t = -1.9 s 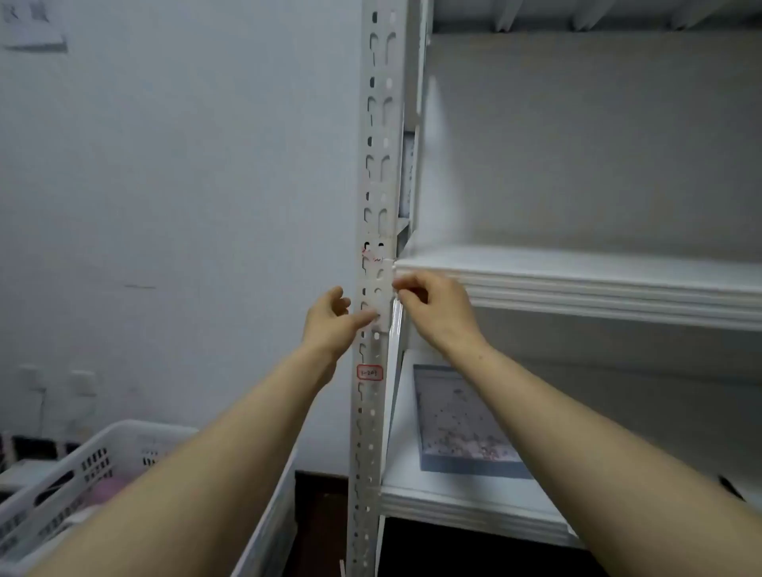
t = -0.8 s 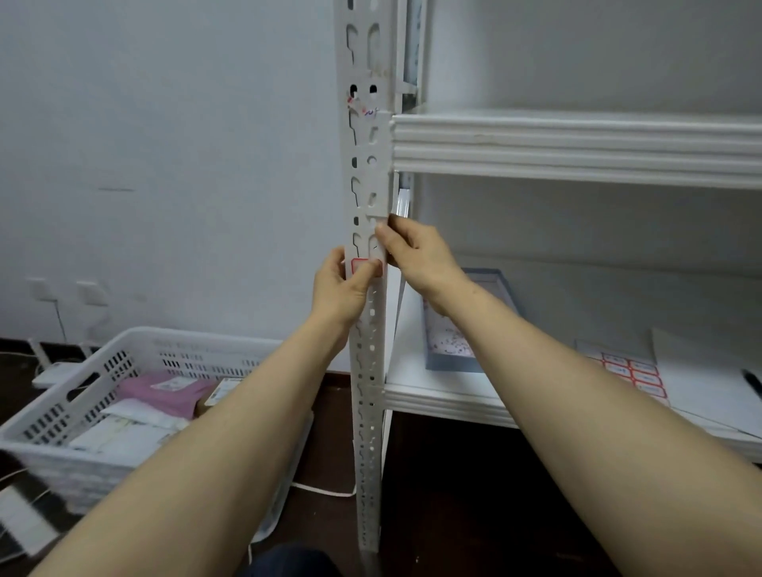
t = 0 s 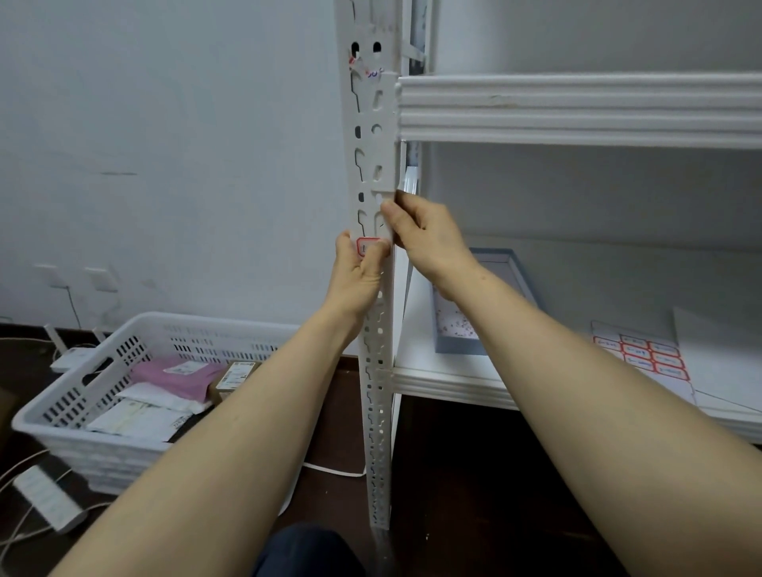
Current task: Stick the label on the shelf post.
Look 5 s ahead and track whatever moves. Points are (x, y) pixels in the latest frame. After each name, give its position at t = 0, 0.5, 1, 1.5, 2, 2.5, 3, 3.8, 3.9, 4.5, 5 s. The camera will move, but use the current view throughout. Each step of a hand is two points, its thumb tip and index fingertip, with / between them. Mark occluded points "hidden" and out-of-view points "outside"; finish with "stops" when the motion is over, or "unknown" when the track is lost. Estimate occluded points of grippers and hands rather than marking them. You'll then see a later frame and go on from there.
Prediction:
left hand: (382, 241)/(369, 238) (383, 241)/(367, 234) (388, 241)/(365, 229) (385, 240)/(365, 231) (384, 243)/(365, 231) (386, 244)/(364, 228) (381, 248)/(358, 236) (364, 211)/(386, 228) (364, 212)/(387, 231) (358, 219)/(382, 237) (358, 217)/(381, 235)
right hand: (381, 202)/(374, 214) (381, 201)/(374, 210) (382, 202)/(372, 207) (382, 201)/(372, 205) (382, 201)/(372, 205) (381, 202)/(370, 205) (382, 202)/(371, 206) (379, 249)/(383, 249) (382, 246)/(386, 247) (387, 243)/(389, 251) (391, 247)/(395, 256)

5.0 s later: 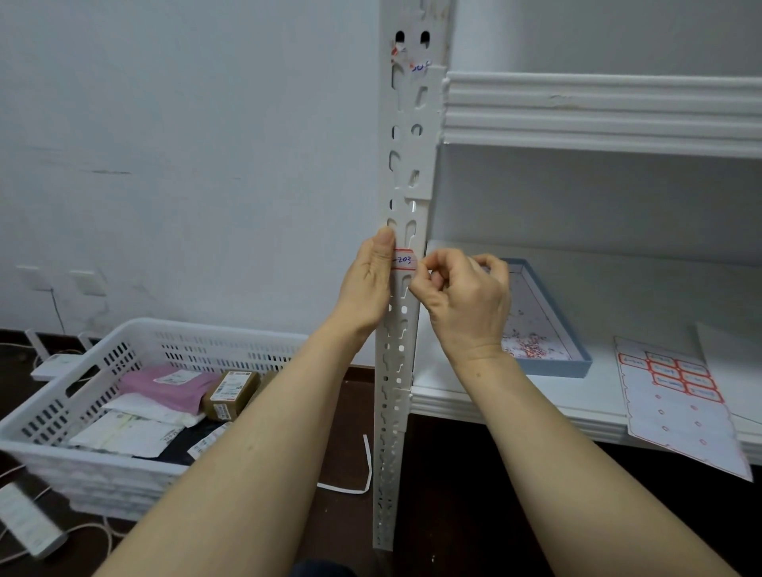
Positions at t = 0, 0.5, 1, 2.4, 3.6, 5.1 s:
left hand: (385, 226)/(406, 245) (386, 226)/(406, 241) (387, 226)/(406, 243) (475, 295)/(474, 271) (536, 302)/(536, 309) (510, 302)/(508, 310)
right hand: (422, 260)/(425, 269) (433, 266)/(435, 271) (411, 266)/(421, 265) (505, 281)/(476, 302) (554, 304)/(530, 311) (551, 312)/(533, 300)

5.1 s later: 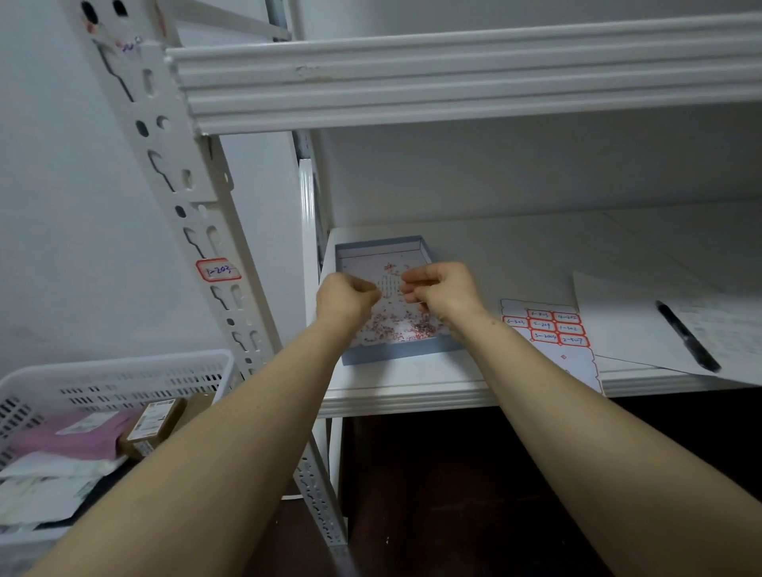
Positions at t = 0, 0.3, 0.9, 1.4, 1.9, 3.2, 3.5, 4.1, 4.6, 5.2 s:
left hand: (380, 287)/(379, 296) (383, 297)/(378, 292) (332, 298)/(336, 293) (228, 257)/(187, 246) (225, 257)/(225, 266) (227, 262)/(231, 256) (230, 261)/(233, 262) stops
right hand: (421, 291)/(404, 281) (418, 290)/(406, 281) (352, 270)/(346, 256) (226, 220)/(205, 235) (223, 227)/(207, 235) (223, 228)/(207, 237) (219, 226)/(201, 237) (224, 227)/(205, 236) (223, 227)/(203, 234) (223, 227)/(209, 230)

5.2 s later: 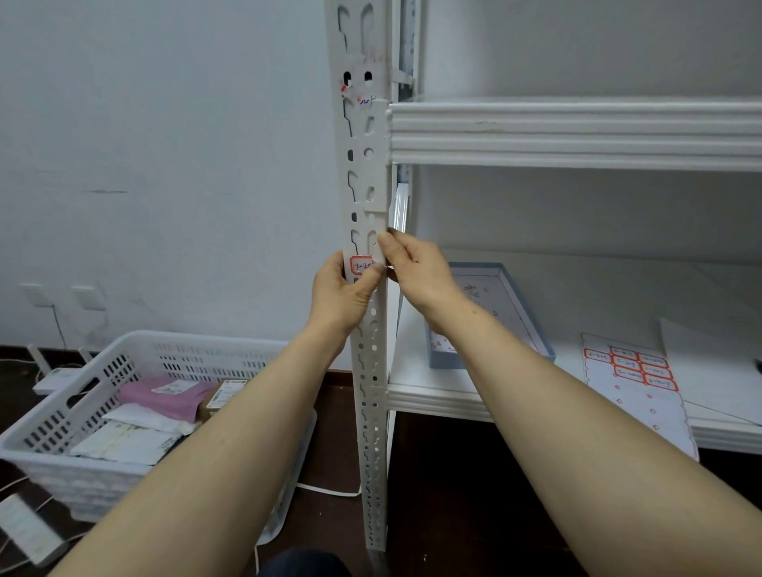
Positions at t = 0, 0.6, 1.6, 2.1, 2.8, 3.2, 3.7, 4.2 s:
left hand: (377, 260)/(372, 257) (372, 265)/(372, 256) (370, 274)/(324, 217) (371, 273)/(325, 223) (376, 268)/(329, 223) (364, 264)/(336, 244) (374, 281)/(350, 267) (372, 274)/(366, 272)

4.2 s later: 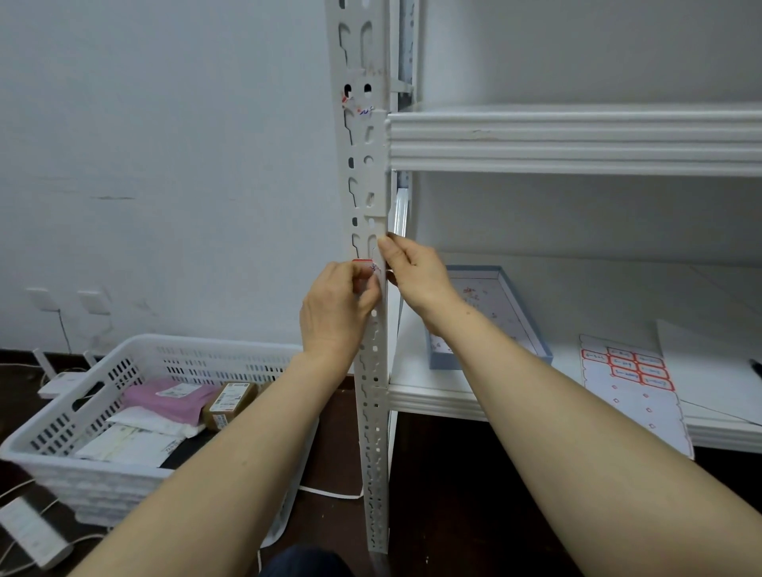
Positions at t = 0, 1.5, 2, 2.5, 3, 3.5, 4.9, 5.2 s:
left hand: (372, 277)/(367, 275) (468, 296)/(477, 301) (521, 290)/(520, 281) (499, 281)/(507, 294) (503, 288)/(516, 295) (510, 286)/(520, 291) (483, 295)/(481, 305) (470, 305)/(473, 305)
right hand: (378, 237)/(363, 245) (475, 288)/(469, 283) (512, 293)/(517, 296) (511, 288)/(504, 302) (506, 301)/(508, 278) (517, 278)/(517, 276) (498, 298)/(500, 310) (520, 306)/(494, 298)

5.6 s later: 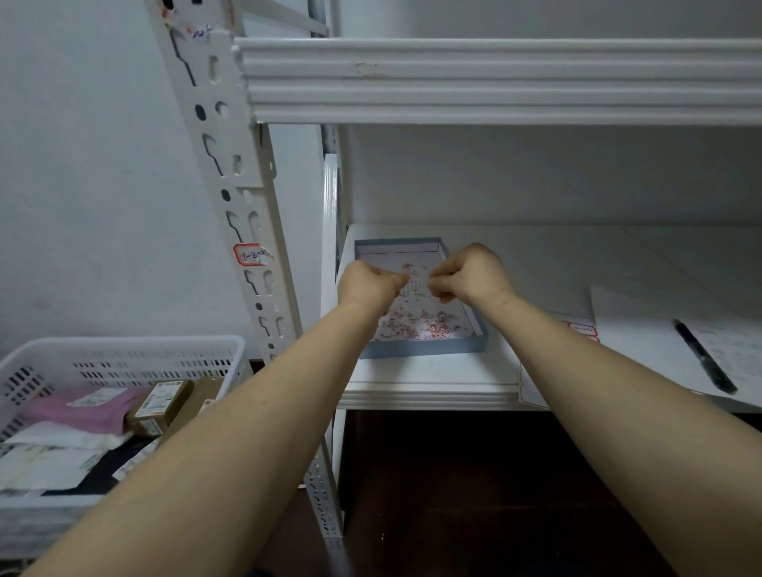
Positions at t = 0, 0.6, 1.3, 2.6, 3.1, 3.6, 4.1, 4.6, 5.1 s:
left hand: (407, 273)/(402, 286) (405, 271)/(400, 286) (279, 256)/(190, 200) (268, 256)/(252, 233) (264, 258)/(242, 233) (262, 257)/(246, 230) (267, 258)/(252, 220) (255, 256)/(243, 236) (256, 254)/(243, 240)
right hand: (430, 281)/(430, 283) (434, 287)/(436, 290) (300, 232)/(295, 226) (259, 194)/(239, 200) (257, 194)/(235, 201) (257, 194)/(236, 203) (257, 196)/(237, 203) (257, 196)/(239, 209) (256, 195)/(238, 203)

